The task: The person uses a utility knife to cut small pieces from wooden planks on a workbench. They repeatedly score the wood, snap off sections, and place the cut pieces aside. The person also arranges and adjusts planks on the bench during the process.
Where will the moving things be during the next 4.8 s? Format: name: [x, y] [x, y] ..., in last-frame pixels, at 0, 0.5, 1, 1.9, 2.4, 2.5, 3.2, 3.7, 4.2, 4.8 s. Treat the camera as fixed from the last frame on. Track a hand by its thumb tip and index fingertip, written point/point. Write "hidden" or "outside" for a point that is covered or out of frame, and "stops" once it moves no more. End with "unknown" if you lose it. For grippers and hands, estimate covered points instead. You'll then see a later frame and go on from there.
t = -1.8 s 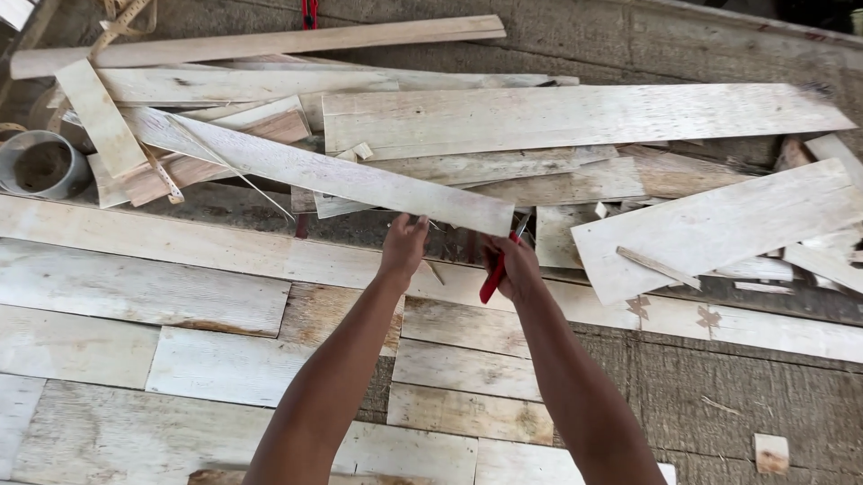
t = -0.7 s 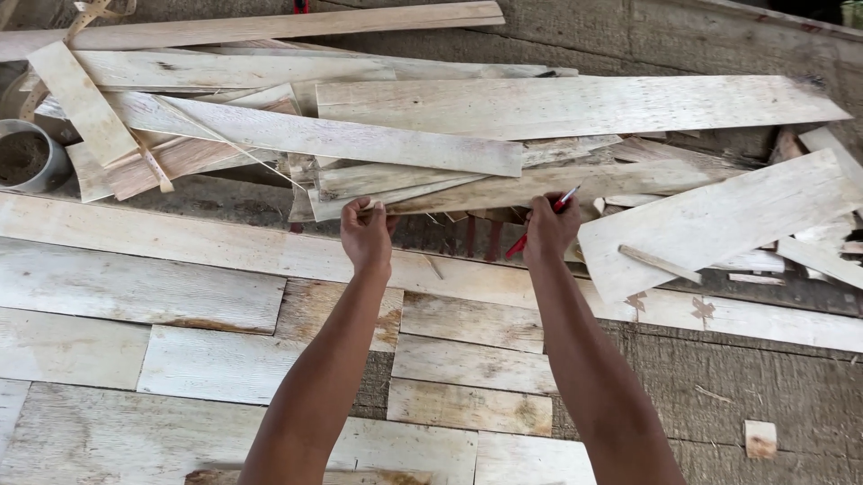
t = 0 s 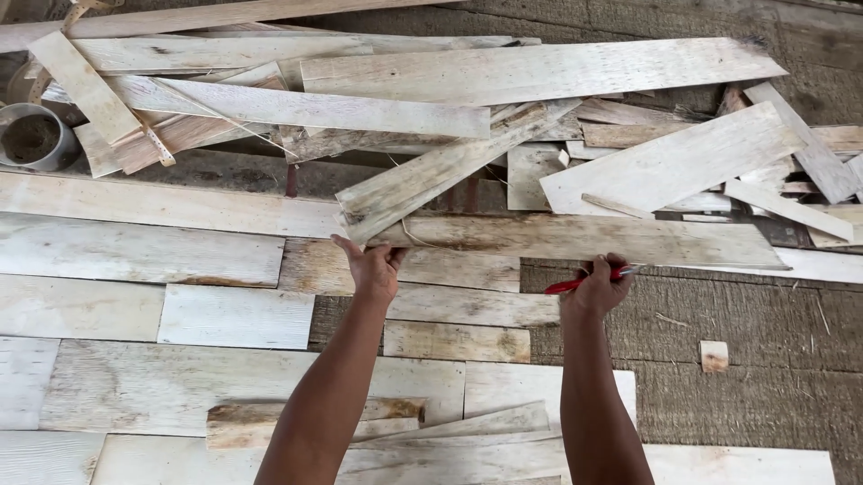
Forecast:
red utility knife: [591, 279] [544, 252] [493, 335] [489, 442] [491, 370] [480, 364] [398, 390] [427, 380] [455, 348] [459, 347]
long brown-stained veneer strip: [573, 240] [506, 202] [451, 299] [458, 421] [457, 317] [435, 317] [380, 366] [440, 358] [472, 336] [479, 336]
gray-green weathered veneer strips: [445, 164] [426, 162] stops
left hand: [387, 240]/[336, 235] [329, 232]/[313, 229] [162, 391]/[218, 353] outside/[346, 452] [361, 474]/[372, 443] [346, 443]/[360, 416] [331, 379]/[338, 372] [314, 362]/[319, 361] [303, 360]/[289, 324] [315, 352]/[320, 328]
right hand: [599, 257]/[610, 258] [538, 229]/[551, 224] [494, 296]/[501, 299] [495, 403]/[506, 411] [472, 353]/[478, 338] [457, 352]/[463, 339] [378, 406]/[382, 351] [427, 402]/[414, 334] [455, 373]/[441, 311] [453, 374]/[444, 307]

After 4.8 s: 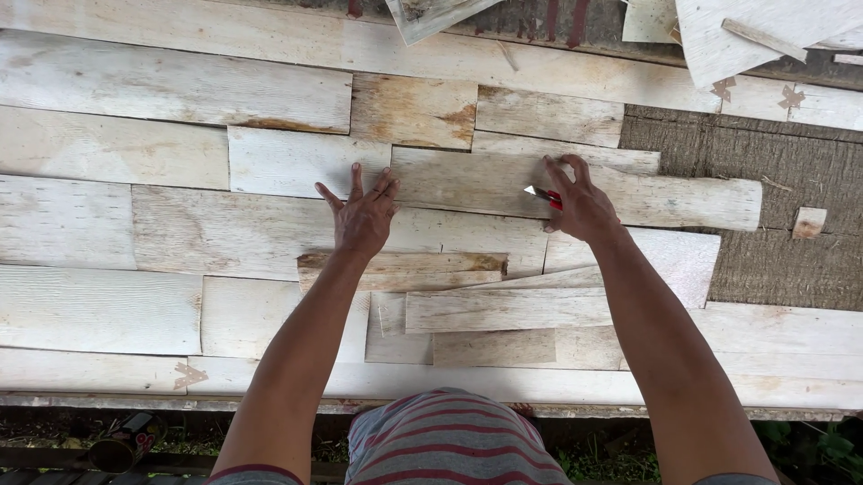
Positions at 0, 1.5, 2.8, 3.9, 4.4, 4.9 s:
red utility knife: [558, 202] [547, 209] [474, 174] [470, 198] [468, 225] [466, 231]
left hand: [396, 206]/[398, 181] [445, 195]/[458, 159] [444, 201]/[458, 160] [444, 197]/[457, 159] [446, 196]/[457, 158] [454, 206]/[458, 159]
right hand: [549, 230]/[545, 159] [528, 219]/[546, 194] [457, 182]/[471, 183] [458, 210]/[471, 207] [458, 237]/[468, 235] [455, 244]/[466, 242]

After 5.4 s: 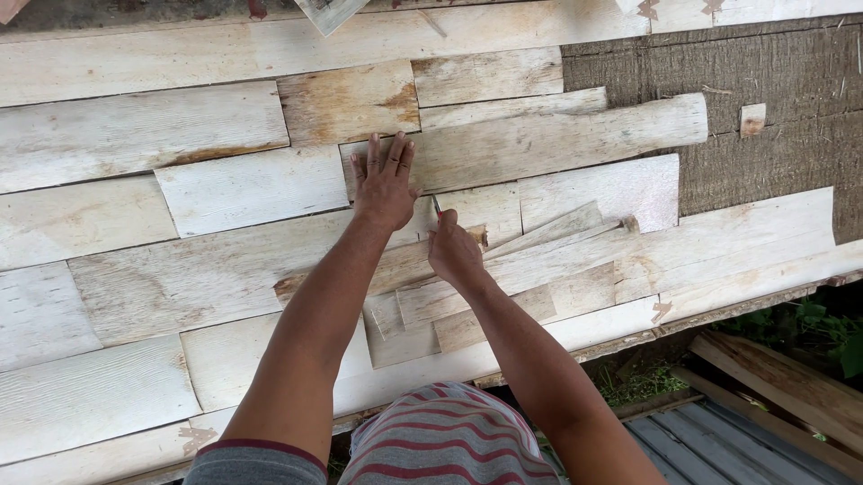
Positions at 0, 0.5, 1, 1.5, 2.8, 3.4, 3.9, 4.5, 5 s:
red utility knife: [441, 218] [438, 175] [432, 159] [432, 160] [442, 217] [432, 174] [433, 164] [437, 164] [438, 185]
right hand: [430, 231]/[442, 229] [425, 187]/[439, 186] [419, 172]/[433, 169] [422, 171]/[435, 166] [434, 232]/[446, 227] [422, 186]/[436, 183] [422, 174]/[435, 173] [429, 174]/[436, 172] [433, 204]/[442, 196]

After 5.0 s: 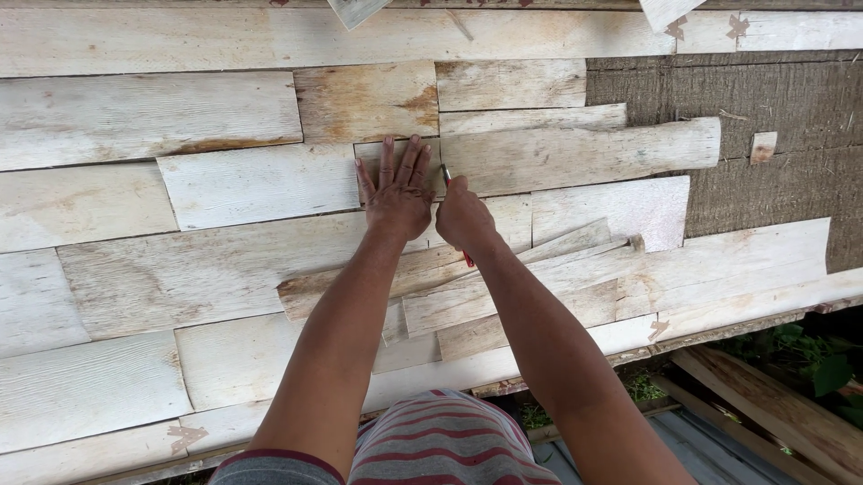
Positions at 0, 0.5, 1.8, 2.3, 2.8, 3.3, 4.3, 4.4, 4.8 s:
red utility knife: [450, 189] [451, 208] [450, 165] [448, 165] [452, 190] [453, 221] stops
long brown-stained veneer strip: [541, 158] [539, 159] [543, 157] [545, 158] [551, 158] [579, 158] stops
right hand: [444, 208]/[453, 200] [446, 228]/[455, 220] [440, 174]/[453, 173] [439, 175]/[451, 174] [446, 206]/[456, 196] [445, 235]/[455, 230] stops

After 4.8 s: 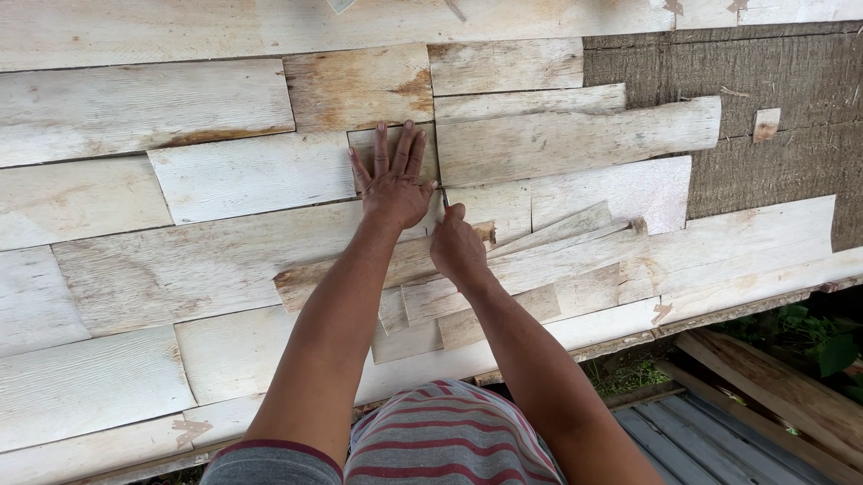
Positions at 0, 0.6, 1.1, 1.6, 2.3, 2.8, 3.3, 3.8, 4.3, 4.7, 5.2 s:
red utility knife: [449, 213] [455, 213] [451, 212] [449, 210] [449, 211] [463, 225] [515, 206] [530, 208] [578, 122] [559, 16] [486, 182]
long brown-stained veneer strip: [577, 140] [577, 140] [577, 140] [577, 140] [577, 140] [577, 140] [588, 141] [607, 145] [683, 24] outside outside
small rectangular veneer piece: [394, 158] [396, 160] [396, 159] [395, 158] [398, 159] [397, 161] [409, 161] [416, 166] stops
left hand: [433, 181]/[422, 132] [435, 181]/[422, 133] [434, 181]/[422, 133] [434, 179]/[422, 132] [433, 179]/[422, 132] [433, 178]/[420, 133] [440, 165]/[420, 139] [455, 145]/[449, 143] [457, 69]/[460, 65] outside [346, 178]/[339, 158]
right hand: [439, 223]/[451, 221] [446, 221]/[457, 221] [443, 222]/[452, 221] [444, 220]/[452, 218] [445, 228]/[451, 221] [456, 231]/[464, 229] [511, 183]/[518, 188] [528, 181]/[535, 186] [576, 91]/[593, 97] outside [469, 186]/[470, 176]

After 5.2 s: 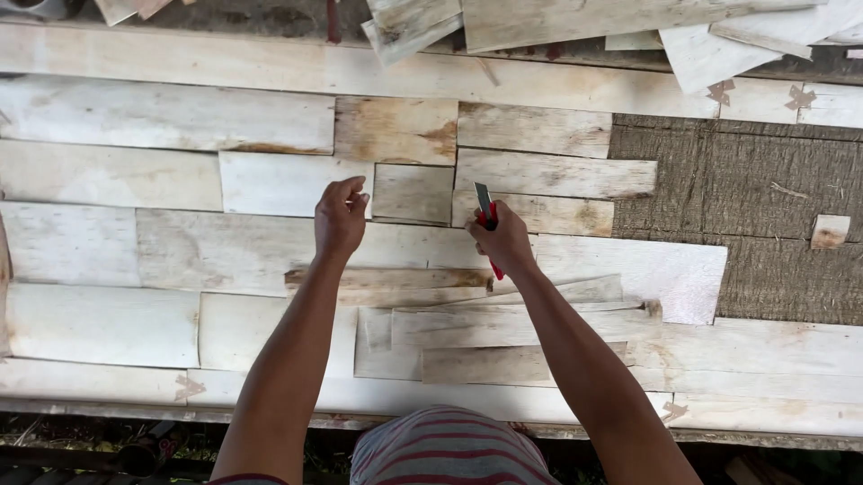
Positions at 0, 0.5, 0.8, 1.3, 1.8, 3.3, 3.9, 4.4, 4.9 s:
red utility knife: [489, 226] [452, 186] [456, 181] [465, 174] [471, 207] [477, 205] [471, 191] [533, 212] [616, 234]
left hand: [365, 198]/[362, 179] [374, 194]/[372, 164] [382, 198]/[380, 160] [375, 167]/[372, 165] [366, 206]/[367, 198] [416, 212]/[413, 168] [424, 207]/[431, 172] [446, 212]/[456, 178] [452, 214]/[456, 176]
right hand: [472, 227]/[476, 217] [441, 200]/[455, 168] [444, 196]/[455, 169] [440, 173]/[454, 160] [450, 216]/[460, 200] [460, 207]/[469, 195] [449, 203]/[468, 199] [518, 210]/[531, 202] [598, 225]/[616, 231]

